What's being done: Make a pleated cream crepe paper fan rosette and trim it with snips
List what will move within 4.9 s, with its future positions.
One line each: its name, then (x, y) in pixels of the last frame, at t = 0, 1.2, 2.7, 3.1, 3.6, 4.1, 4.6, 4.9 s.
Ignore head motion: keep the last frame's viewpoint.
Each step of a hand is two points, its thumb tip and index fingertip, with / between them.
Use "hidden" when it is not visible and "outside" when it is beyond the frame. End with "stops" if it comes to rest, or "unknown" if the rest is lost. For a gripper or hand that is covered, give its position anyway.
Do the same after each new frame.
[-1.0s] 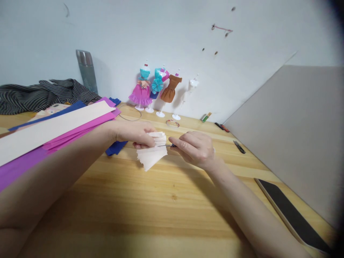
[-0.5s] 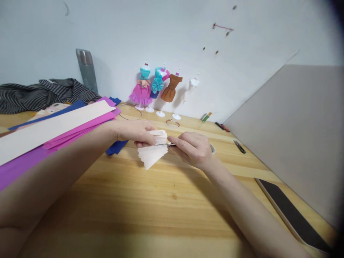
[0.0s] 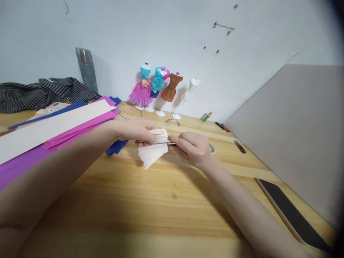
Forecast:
pleated cream crepe paper strip: (158, 135) (155, 132) (153, 129) (154, 146) (156, 145) (152, 149) (146, 165) (147, 162)
wide cream crepe paper piece: (151, 154) (154, 140) stops
blue thread snips: (170, 143) (173, 144) (176, 148) stops
left hand: (153, 146)/(152, 144) (153, 142)/(155, 142) (154, 141)/(155, 141) (161, 148)/(155, 150) (154, 156)/(154, 152) (152, 161)/(152, 158) (150, 175)/(147, 173) (151, 174)/(149, 173)
right hand: (170, 146)/(169, 140) (171, 146)/(168, 140) (162, 146)/(165, 124) (157, 153)/(158, 130) (159, 148)/(156, 143) (155, 153)/(153, 143) (152, 169)/(143, 159) (152, 164)/(145, 161)

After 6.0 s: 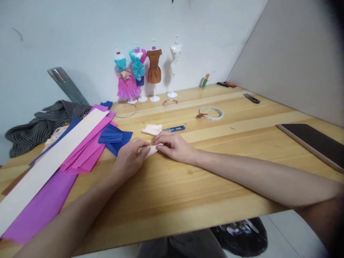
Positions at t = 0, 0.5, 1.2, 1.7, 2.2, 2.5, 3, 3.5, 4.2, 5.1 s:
pleated cream crepe paper strip: (151, 150) (150, 150) (153, 149) (153, 149) (153, 148) (145, 140) (136, 127) (135, 63) (136, 71) (142, 68)
blue thread snips: (174, 129) (174, 129) (174, 129) (174, 129) (174, 129) (170, 131) (172, 121) (185, 75) (154, 83) (158, 80)
left hand: (148, 148)/(150, 149) (153, 151)/(154, 148) (149, 151)/(150, 155) (150, 151)/(152, 148) (150, 149)/(149, 157) (147, 142)/(148, 148) (138, 126)/(141, 134) (140, 57)/(141, 66) (138, 62)/(141, 72) (147, 63)/(147, 71)
right hand: (157, 146)/(154, 149) (157, 146)/(154, 150) (157, 150)/(154, 149) (160, 148)/(156, 150) (160, 143)/(156, 144) (172, 132)/(170, 131) (174, 126)/(176, 128) (186, 70)/(171, 92) (153, 82)/(149, 99) (157, 79)/(153, 97)

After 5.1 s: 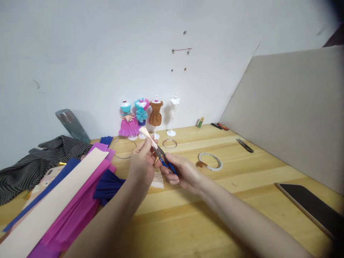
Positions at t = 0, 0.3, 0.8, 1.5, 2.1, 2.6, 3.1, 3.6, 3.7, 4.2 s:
left hand: (154, 135)/(154, 137) (155, 135)/(155, 138) (154, 138)/(156, 138) (155, 138)/(157, 140) (155, 138)/(157, 141) (156, 138)/(157, 140) (155, 137)/(157, 140) (157, 139)/(160, 143) stops
right hand: (163, 153)/(159, 166) (162, 152)/(158, 166) (162, 151)/(162, 168) (161, 152)/(167, 167) stops

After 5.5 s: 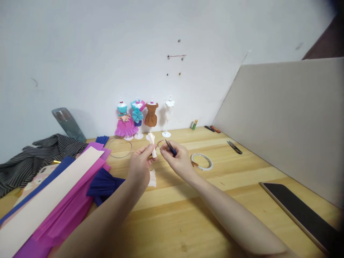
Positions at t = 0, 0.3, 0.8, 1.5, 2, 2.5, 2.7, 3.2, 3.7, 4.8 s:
pleated cream crepe paper strip: (153, 145) (153, 147) (139, 196) (135, 224) (137, 229) (139, 231) stops
blue thread snips: (171, 148) (172, 146) (161, 176) (155, 216) (155, 216) (155, 219) (155, 220) (155, 221) (155, 223) (156, 218)
left hand: (157, 144)/(156, 147) (156, 149)/(156, 154) (131, 200)/(133, 209) (127, 227)/(124, 240) (129, 234)/(128, 242) (132, 237)/(130, 244) stops
right hand: (162, 150)/(162, 152) (164, 151)/(165, 153) (149, 188)/(146, 181) (154, 225)/(149, 210) (154, 223)/(151, 211) (154, 225)/(153, 213) (153, 226)/(154, 213) (153, 227)/(155, 215) (154, 227)/(156, 217) (154, 227)/(155, 212)

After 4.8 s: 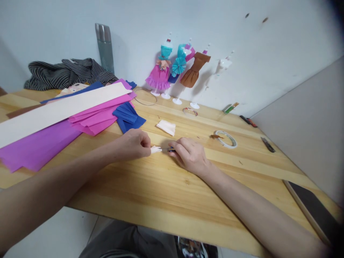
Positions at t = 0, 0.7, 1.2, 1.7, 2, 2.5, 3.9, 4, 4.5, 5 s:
pleated cream crepe paper strip: (155, 150) (157, 150) (158, 152) (157, 153) (157, 153) (157, 153) (158, 136) (158, 136) (165, 147) (165, 152)
blue thread snips: (171, 149) (168, 152) (167, 154) (166, 155) (166, 155) (166, 155) (175, 148) (171, 152) (169, 148) (166, 144)
left hand: (147, 151)/(144, 155) (150, 151)/(145, 155) (150, 153)/(146, 157) (150, 154)/(147, 158) (150, 154)/(147, 158) (149, 154)/(147, 159) (150, 137)/(147, 145) (151, 137)/(147, 145) (158, 146)/(153, 152) (160, 150)/(155, 156)
right hand: (169, 153)/(170, 147) (166, 156)/(167, 150) (165, 156)/(167, 151) (165, 157)/(167, 152) (165, 157)/(167, 153) (165, 156)/(168, 154) (171, 152)/(169, 148) (169, 155)/(167, 149) (164, 166)/(164, 136) (167, 153)/(167, 155)

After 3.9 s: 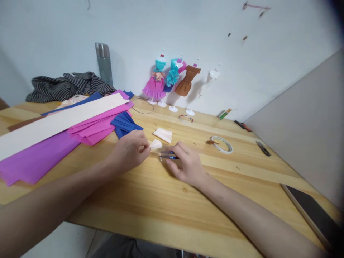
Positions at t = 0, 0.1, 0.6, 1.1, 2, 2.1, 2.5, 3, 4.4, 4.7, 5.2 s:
pleated cream crepe paper strip: (154, 145) (155, 144) (161, 155) (161, 160) (154, 161) (154, 159) (158, 160) (160, 158) (156, 139) (158, 141) (165, 154)
blue thread snips: (171, 156) (168, 160) (165, 156) (163, 152) (163, 152) (163, 152) (163, 152) (163, 152) (174, 145) (182, 148) (180, 156)
left hand: (147, 145)/(144, 153) (148, 145)/(144, 154) (155, 154)/(150, 161) (157, 158)/(153, 164) unknown
right hand: (167, 160)/(166, 156) (166, 162)/(164, 157) (160, 175)/(160, 145) (163, 161)/(164, 163) (164, 160)/(166, 164) (163, 160)/(166, 164) (163, 160)/(165, 163) (165, 158)/(164, 160) (174, 147)/(170, 144) (174, 148)/(173, 139) (165, 161)/(164, 144)

